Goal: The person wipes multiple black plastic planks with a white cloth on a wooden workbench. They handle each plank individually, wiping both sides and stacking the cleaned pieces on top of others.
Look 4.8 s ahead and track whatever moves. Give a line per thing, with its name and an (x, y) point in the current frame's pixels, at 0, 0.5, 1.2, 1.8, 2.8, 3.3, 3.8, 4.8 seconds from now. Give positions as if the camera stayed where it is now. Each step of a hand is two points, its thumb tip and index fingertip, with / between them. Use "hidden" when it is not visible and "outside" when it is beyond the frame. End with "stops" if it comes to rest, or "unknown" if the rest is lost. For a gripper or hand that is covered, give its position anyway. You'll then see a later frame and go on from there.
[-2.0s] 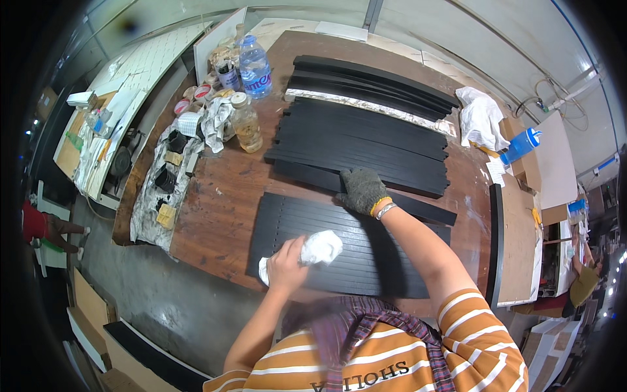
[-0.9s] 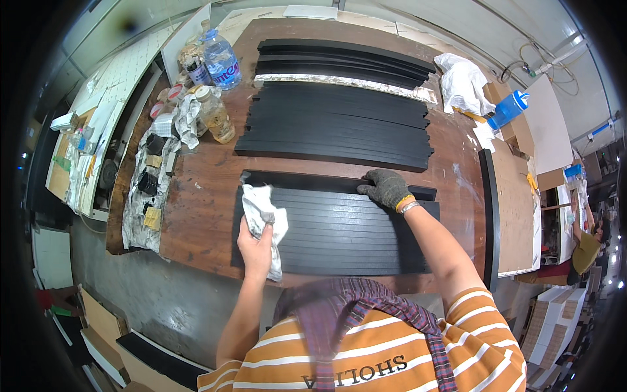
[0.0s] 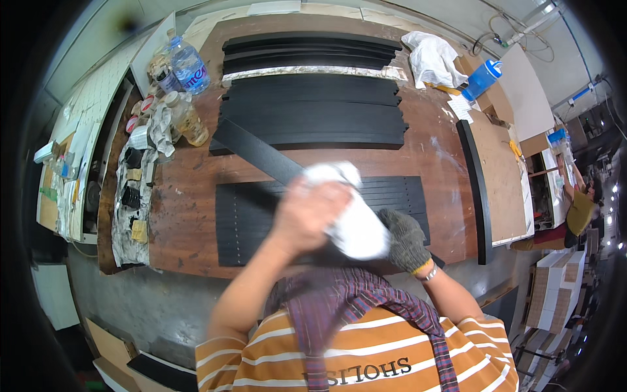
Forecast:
white wiping cloth: (348, 208) (322, 154) (249, 228) (344, 207) (222, 229) (238, 224) (250, 221) (250, 203)
long black plank: (318, 188) (314, 109) (410, 172) (394, 158) (302, 156) (311, 164) (310, 161) (308, 149)
long black plank: (317, 182) (317, 182) (317, 182) (317, 182) (317, 182) (317, 182) (317, 182) (334, 180)
left hand: (329, 210)/(343, 195) (329, 154)/(332, 139) (263, 243)/(261, 225) (343, 236)/(331, 213) (222, 232)/(214, 223) (236, 230)/(227, 217) (250, 227)/(244, 214) (233, 207)/(232, 191)
right hand: (366, 242)/(376, 213) (332, 195)/(345, 166) (478, 124)/(461, 120) (410, 112)/(399, 109) (318, 166)/(320, 153) (329, 171)/(333, 165) (327, 169)/(326, 155) (346, 173)/(349, 171)

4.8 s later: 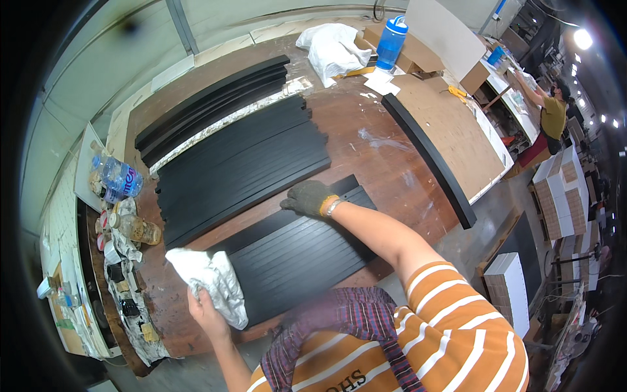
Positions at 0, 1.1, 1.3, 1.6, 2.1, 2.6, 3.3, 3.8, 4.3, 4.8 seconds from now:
white wiping cloth: (214, 280) (254, 251) (172, 270) (255, 232) (224, 266) (289, 250) (230, 321) (221, 307) (266, 249) (290, 238)
long black plank: (282, 220) (280, 253) (271, 263) (208, 200) (320, 184) (353, 181) (256, 218) (253, 210) stops
left hand: (201, 291)/(195, 276) (245, 269)/(244, 252) (159, 264)/(160, 252) (245, 226)/(239, 208) (235, 282)/(226, 266) (310, 267)/(279, 231) (230, 327)/(219, 321) (210, 311)/(208, 302) (278, 257)/(275, 235) (282, 268)/(272, 248)
right hand: (289, 209)/(293, 204) (346, 289)/(348, 269) (345, 289)/(346, 269) (281, 253)/(282, 229) (359, 111)/(351, 126) (387, 107)/(359, 106) (266, 222)/(269, 212) (288, 223)/(294, 212) (291, 246)/(293, 221) (330, 275)/(344, 252)

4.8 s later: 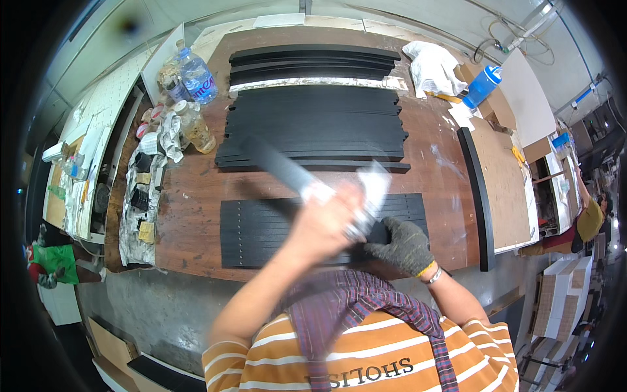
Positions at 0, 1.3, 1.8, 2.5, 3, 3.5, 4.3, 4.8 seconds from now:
white wiping cloth: (355, 198) (253, 235) (298, 267) (272, 232) (280, 229) (280, 228) (255, 222) (211, 186)
long black plank: (323, 196) (424, 192) (430, 186) (329, 156) (321, 187) (312, 182) (312, 174) (312, 174)
long black plank: hidden hidden hidden (321, 206) (321, 206) (321, 206) (323, 191) (330, 220)
left hand: (333, 222)/(335, 199) (261, 239)/(264, 232) (318, 269)/(315, 259) (281, 234)/(278, 228) (290, 237)/(280, 237) (291, 236)/(281, 236) (275, 222)/(236, 200) (199, 187)/(201, 172)
right hand: (369, 249)/(387, 236) (492, 154)/(474, 154) (484, 146)/(466, 145) (364, 185)/(366, 164) (346, 196)/(340, 176) (328, 184)/(334, 183) (357, 183)/(359, 174) (393, 251)/(401, 228)

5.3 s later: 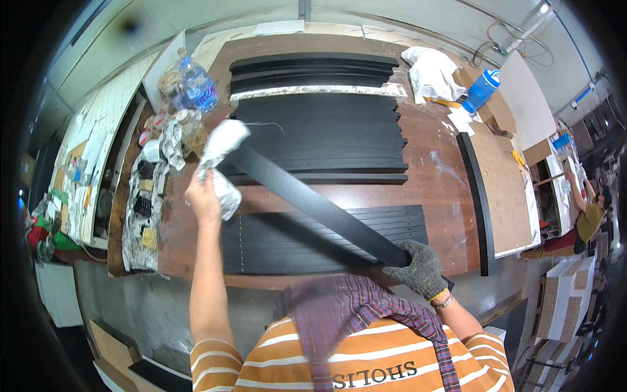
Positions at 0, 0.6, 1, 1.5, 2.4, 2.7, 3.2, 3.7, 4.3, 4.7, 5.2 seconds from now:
white wiping cloth: (221, 162) (329, 207) (261, 259) (311, 258) (219, 247) (213, 250) (310, 232) (387, 246) (435, 250) hidden hidden
long black plank: (323, 211) (371, 154) (400, 191) (428, 196) (315, 200) (310, 187) (316, 189) stops
left hand: (219, 168)/(222, 163) (346, 205)/(353, 190) (270, 255)/(274, 249) (338, 264)/(336, 253) (220, 248)/(217, 241) (215, 249)/(211, 242) (310, 244)/(304, 238) (386, 210)/(382, 196) (459, 134)/(456, 128) (453, 130)/(449, 125) (451, 128)/(447, 124)
right hand: (382, 264)/(398, 245) (390, 146)/(385, 133) (476, 134)/(457, 132) (492, 150)/(470, 145) (328, 203)/(334, 196) (333, 188)/(336, 183) (327, 222)/(330, 202) (408, 224)/(406, 215) (436, 234)/(435, 231) unknown

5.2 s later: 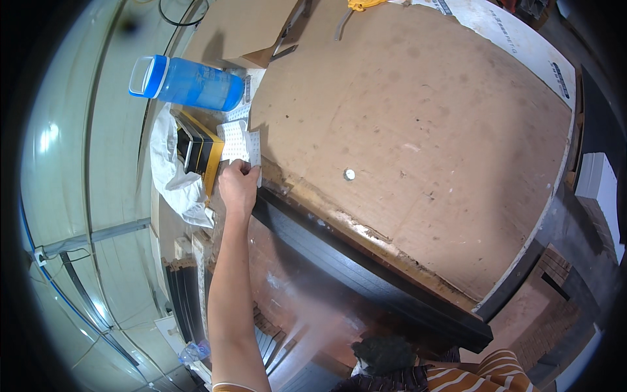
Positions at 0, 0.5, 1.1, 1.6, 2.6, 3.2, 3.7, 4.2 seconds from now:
white sticker sheet: (251, 150) (258, 150) (260, 152) (245, 151) (239, 160) stops
left hand: (256, 167)/(249, 171) (259, 169)/(253, 172) (255, 168)/(250, 171) (259, 170)/(253, 170) (259, 187)/(238, 174) (355, 362)/(335, 348) outside outside

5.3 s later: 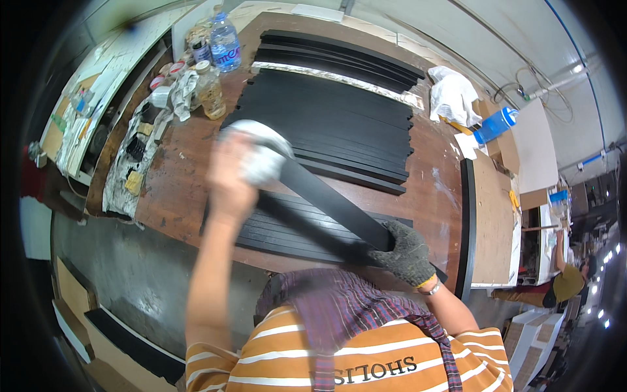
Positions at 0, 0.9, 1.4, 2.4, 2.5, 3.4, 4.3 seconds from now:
white wiping cloth: (257, 152) (277, 267) (316, 238) (269, 228) (270, 186) (187, 153) (195, 233)
long black plank: (328, 201) (383, 176) (391, 167) (396, 158) (383, 153) (306, 213) (311, 184)
left hand: (252, 166)/(257, 151) (273, 262)/(278, 256) (315, 234)/(317, 225) (280, 216)/(283, 203) (287, 195)/(284, 180) (171, 149)/(175, 144) (177, 228)/(182, 221)
right hand: (368, 249)/(379, 229) (453, 108)/(430, 115) (429, 127)/(408, 128) (404, 125)/(395, 132) (396, 124)/(389, 132) (365, 252)/(375, 241) (331, 197)/(342, 180)

